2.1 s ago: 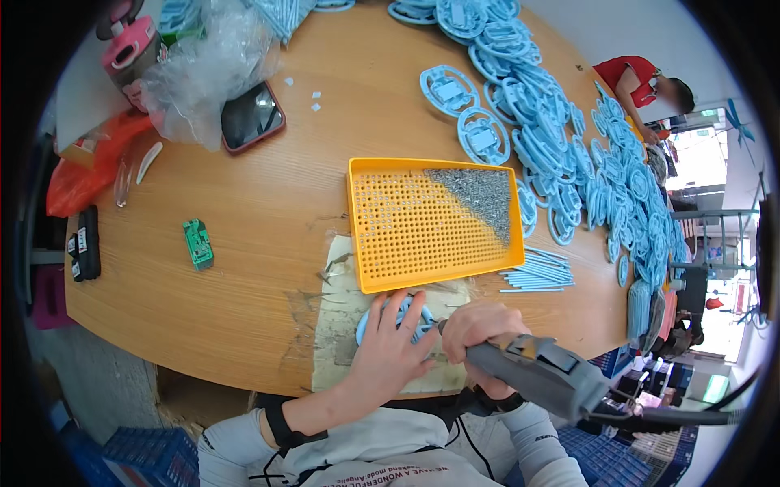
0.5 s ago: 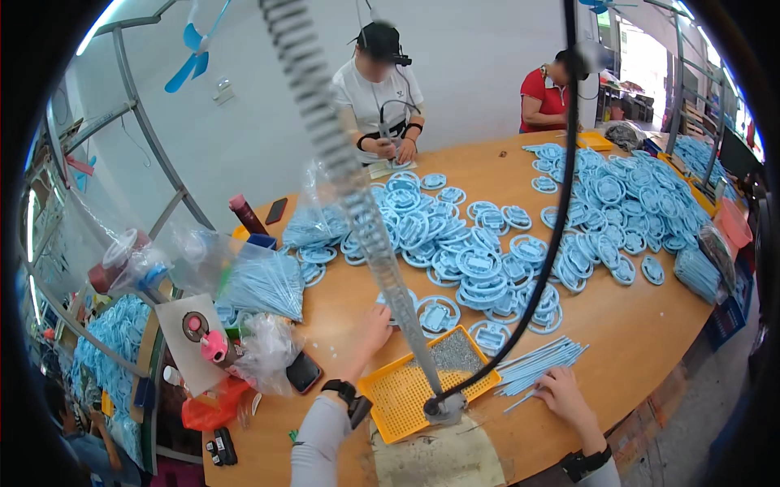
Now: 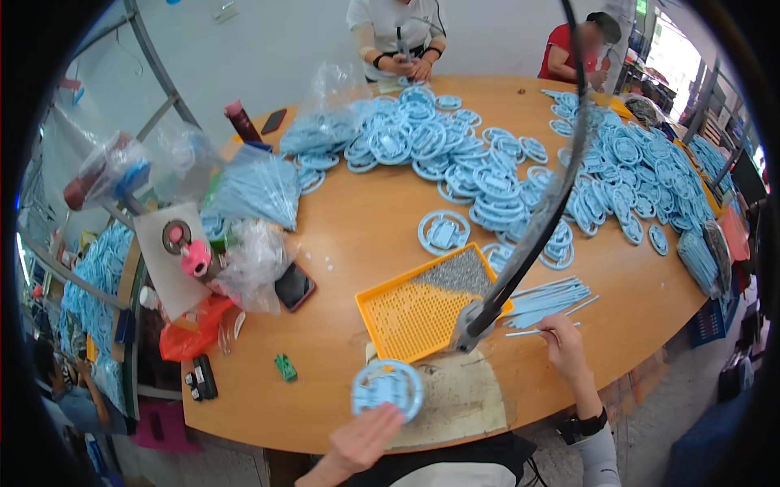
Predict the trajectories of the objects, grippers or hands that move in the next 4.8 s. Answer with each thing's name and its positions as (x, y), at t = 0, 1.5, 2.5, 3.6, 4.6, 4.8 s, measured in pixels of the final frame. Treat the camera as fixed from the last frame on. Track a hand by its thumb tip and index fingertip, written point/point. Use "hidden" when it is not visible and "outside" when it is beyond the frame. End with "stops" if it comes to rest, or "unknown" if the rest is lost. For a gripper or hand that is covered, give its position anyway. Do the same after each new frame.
light blue wheel-shaped base half: (388, 392) (413, 403) (411, 405) (411, 403) (413, 402) (424, 392)
thin light blue plastic rod: (540, 331) (485, 395) (480, 388) (482, 387) (483, 384) (493, 370)
small green and brown circuit board: (285, 366) (285, 366) (279, 373) (406, 411) (415, 405) (427, 394)
left hand: (384, 427)/(395, 415) (441, 427)/(408, 384) (281, 380)/(279, 367) (404, 418)/(406, 411) (422, 423)/(417, 404) (436, 413)/(430, 393)
right hand: (539, 337)/(541, 332) (471, 408)/(440, 399) (467, 403)/(439, 401) (463, 404)/(435, 400) (464, 406)/(436, 400) (479, 392)/(448, 389)

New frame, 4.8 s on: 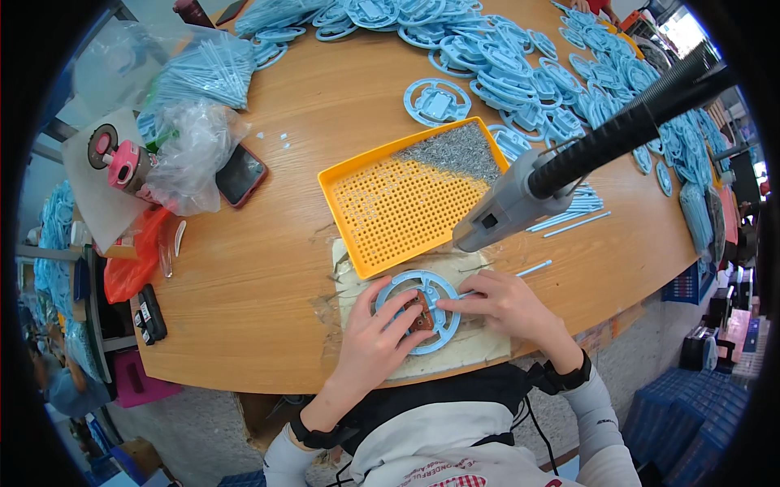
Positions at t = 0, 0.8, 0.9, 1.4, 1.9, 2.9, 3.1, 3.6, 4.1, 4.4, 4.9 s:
grey electric screwdriver: (507, 203) (522, 223) (519, 220) (512, 146) (388, 96) (415, 155) (459, 279) (450, 312) (452, 331) (453, 338) (392, 133)
thin light blue plastic rod: (500, 282) (477, 280) stops
left hand: (425, 336)/(418, 309) (434, 333)/(428, 309) (434, 334)/(429, 310) (438, 338)/(430, 312) stops
right hand: (477, 309)/(441, 304) (502, 260)/(530, 195) (471, 246)/(510, 176) (557, 172)/(500, 145) (391, 124)/(394, 111) (513, 216)/(454, 156) (508, 380)/(478, 288) (470, 394)/(461, 304) (467, 403)/(457, 329) (467, 405)/(453, 341) (478, 166)/(421, 124)

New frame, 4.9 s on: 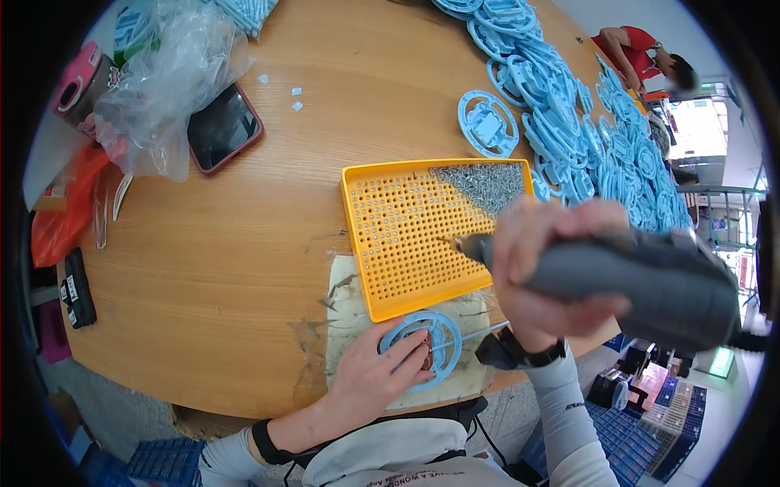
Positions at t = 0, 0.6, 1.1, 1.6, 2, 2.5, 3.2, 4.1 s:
grey electric screwdriver: (615, 280) (563, 238) (617, 339) (536, 461) (524, 463) (514, 463) (589, 210) (587, 220)
left hand: (424, 376)/(423, 350) (425, 376)/(423, 350) (426, 364)/(424, 336) (431, 362)/(415, 308) unknown
right hand: (633, 327)/(567, 212) (499, 247)/(471, 177) (641, 389)/(594, 292) outside/(478, 444) outside/(474, 435) outside/(475, 433) (571, 225)/(508, 150) (555, 236)/(501, 160)

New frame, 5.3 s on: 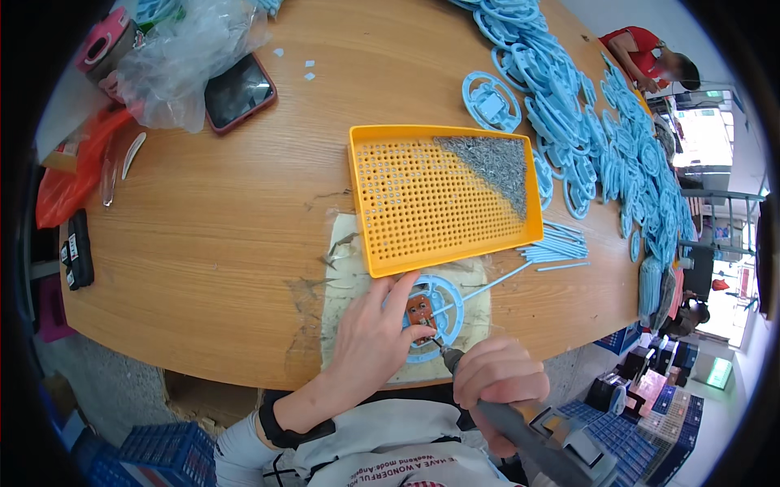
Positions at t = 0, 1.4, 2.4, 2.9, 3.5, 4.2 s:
grey electric screwdriver: (536, 432) (560, 142) (567, 363) (540, 378) (532, 389) (578, 309)
light blue wheel-shaped base half: (424, 318) (425, 319) (423, 320) (427, 321) (423, 322) (386, 340)
thin light blue plastic rod: (484, 289) (484, 289) (484, 289) (484, 289) (484, 289) (468, 327)
small green and brown circuit board: (420, 317) (420, 317) (420, 317) (420, 317) (420, 317) (387, 343)
left hand: (428, 334)/(411, 277) (429, 339)/(412, 281) (423, 319)/(415, 277) (415, 323)/(417, 279) (420, 320)/(418, 278) (382, 329)/(383, 293)
right hand: (488, 462)/(477, 401) (527, 156)/(481, 111) (558, 434)/(532, 332) (497, 436)/(481, 348) (465, 421)/(456, 339) (493, 311)/(505, 255)

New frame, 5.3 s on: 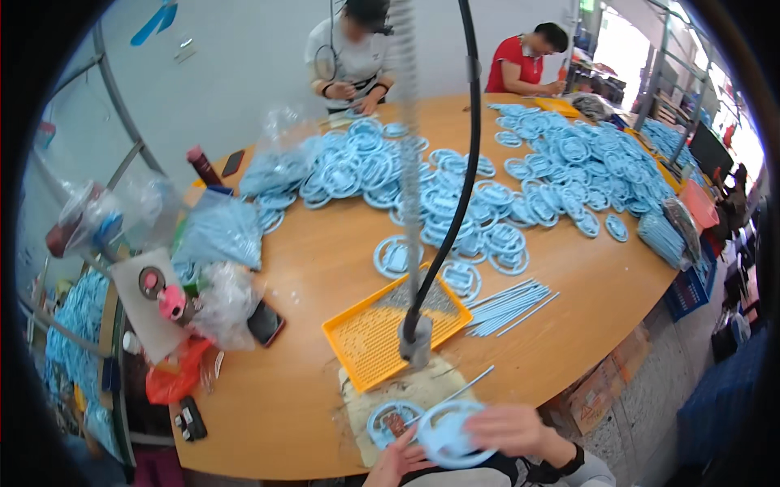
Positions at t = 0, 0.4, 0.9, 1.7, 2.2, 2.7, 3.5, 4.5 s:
light blue wheel-shaped base half: (396, 426) (398, 423) (404, 422) (407, 426) (406, 428) (405, 429) (411, 448) (414, 442)
light blue wheel-shaped cover half: (457, 435) (411, 445) (407, 426) (407, 425) (405, 426) (404, 427) (409, 442) (411, 437)
thin light blue plastic rod: (455, 394) (445, 399) (442, 399) (431, 403) (428, 404) (426, 401) (445, 400) (438, 396)
left hand: (408, 447)/(421, 433) (393, 451)/(397, 434) (383, 444)/(376, 424) (385, 444)/(381, 423) (388, 437)/(380, 417) (395, 437)/(386, 412) (405, 464)/(386, 437) (428, 445)/(416, 423)
right hand: (487, 440)/(473, 434) (423, 468)/(397, 442) (418, 444)/(392, 425) (416, 445)/(391, 425) (412, 448)/(389, 423) (399, 455)/(374, 411) (438, 438)/(423, 427) (435, 427)/(415, 417)

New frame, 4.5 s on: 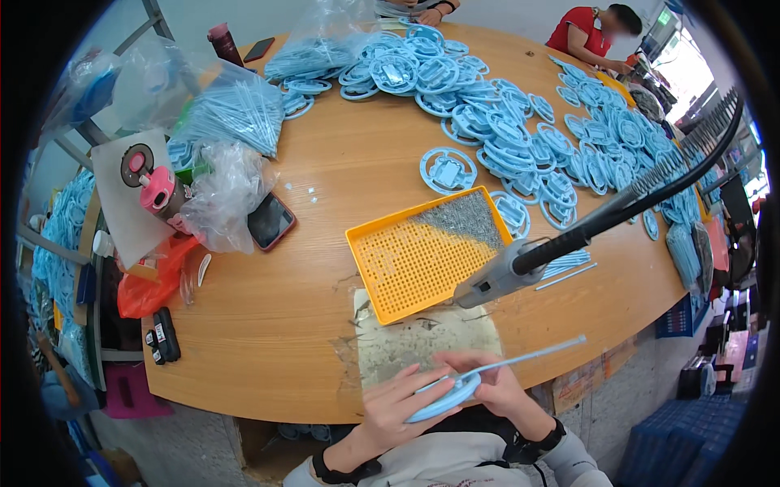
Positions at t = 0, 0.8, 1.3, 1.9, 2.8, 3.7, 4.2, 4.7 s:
grey electric screwdriver: (497, 275) (515, 288) (415, 230) (410, 252) (475, 338) (446, 364) (411, 246) (397, 238)
light blue wheel-shaped base half: (441, 401) (430, 370) (433, 366) (431, 364) (431, 364) (430, 363) (428, 363) hidden
light blue wheel-shaped cover half: (439, 394) (430, 367) (433, 364) (431, 362) (431, 362) (430, 361) (428, 361) hidden
thin light blue plastic rod: (522, 358) (443, 315) (404, 300) stops
left hand: (454, 405)/(450, 378) (436, 401)/(452, 372) (438, 399)/(449, 370) (432, 398)/(449, 368) stops
right hand: (472, 386)/(447, 369) (496, 305)/(489, 263) (412, 256)/(408, 219) (392, 294)/(395, 244) (475, 407)/(452, 327) (448, 416)/(424, 349) (443, 287)/(416, 233) (397, 273)/(398, 228)

